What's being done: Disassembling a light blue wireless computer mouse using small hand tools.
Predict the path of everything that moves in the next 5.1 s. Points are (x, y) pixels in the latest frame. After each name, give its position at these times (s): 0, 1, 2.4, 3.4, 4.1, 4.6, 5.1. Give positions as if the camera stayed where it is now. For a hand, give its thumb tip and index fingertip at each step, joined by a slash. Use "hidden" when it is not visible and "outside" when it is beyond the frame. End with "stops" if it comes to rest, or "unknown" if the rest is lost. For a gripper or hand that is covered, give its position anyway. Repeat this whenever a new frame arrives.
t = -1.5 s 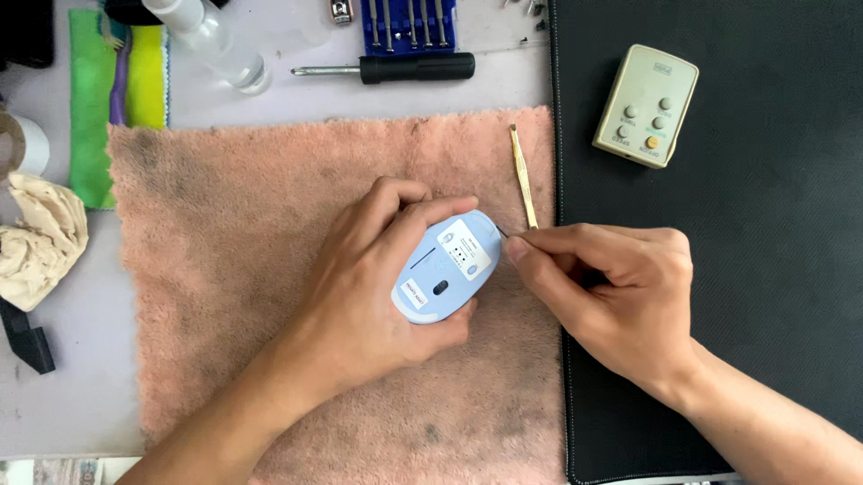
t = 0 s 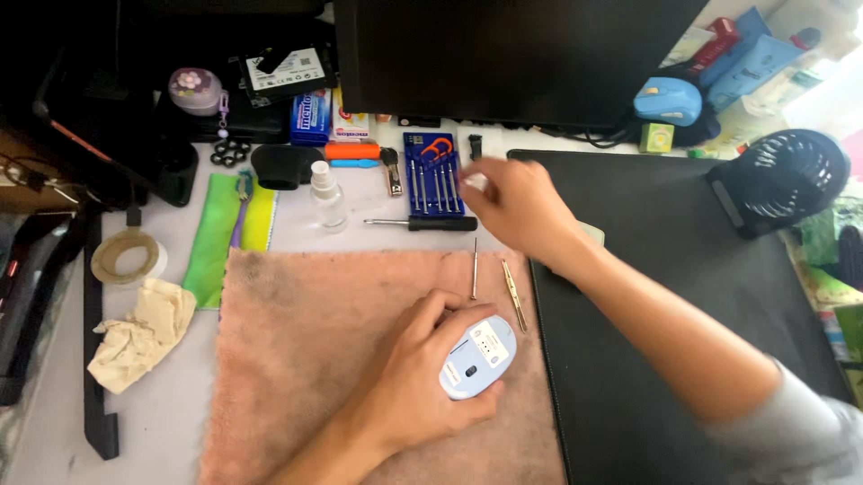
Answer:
light blue wireless mouse: (477, 357) (477, 359) (454, 340) stops
left hand: (494, 387)/(497, 313) (496, 387)/(493, 315) (477, 357)/(455, 304) stops
right hand: (466, 186)/(461, 186) (556, 216)/(559, 222) (502, 351)/(494, 331) (498, 346)/(492, 336) (499, 342)/(494, 335) (505, 345)/(499, 335) (503, 343)/(494, 330)

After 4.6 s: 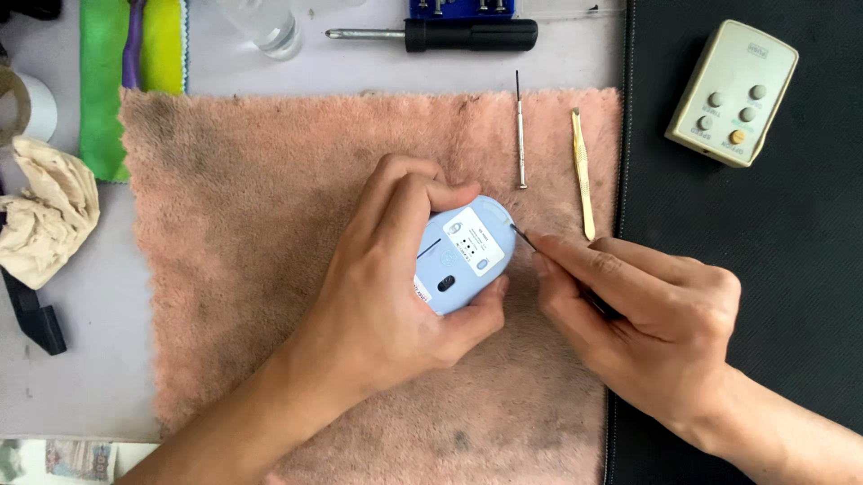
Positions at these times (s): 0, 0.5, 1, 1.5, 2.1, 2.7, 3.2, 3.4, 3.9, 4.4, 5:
right hand: (550, 256)/(542, 242) (547, 253)/(536, 232) (547, 251)/(534, 237) (555, 251)/(543, 240) (538, 249)/(528, 238) (548, 250)/(531, 240) (562, 244)/(541, 233) (556, 250)/(542, 239) (542, 251)/(537, 239) stops

